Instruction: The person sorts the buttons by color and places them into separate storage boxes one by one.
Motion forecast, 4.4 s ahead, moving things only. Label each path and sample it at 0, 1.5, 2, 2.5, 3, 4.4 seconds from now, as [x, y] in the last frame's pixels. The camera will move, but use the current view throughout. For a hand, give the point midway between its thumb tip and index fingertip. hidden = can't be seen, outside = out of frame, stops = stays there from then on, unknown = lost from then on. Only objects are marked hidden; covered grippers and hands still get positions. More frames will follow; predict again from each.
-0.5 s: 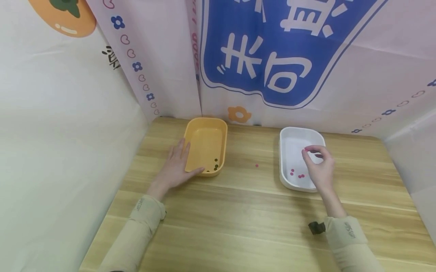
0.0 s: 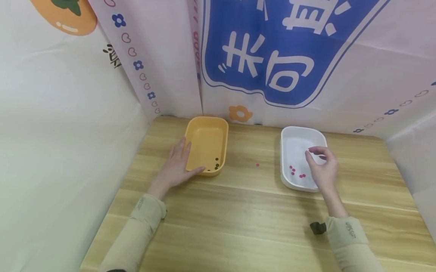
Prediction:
small pink button: [258, 165] hidden hidden [257, 166] [253, 162] [297, 154]
right hand: [301, 151] [250, 159] [252, 166] [250, 166] [246, 164] [291, 155]

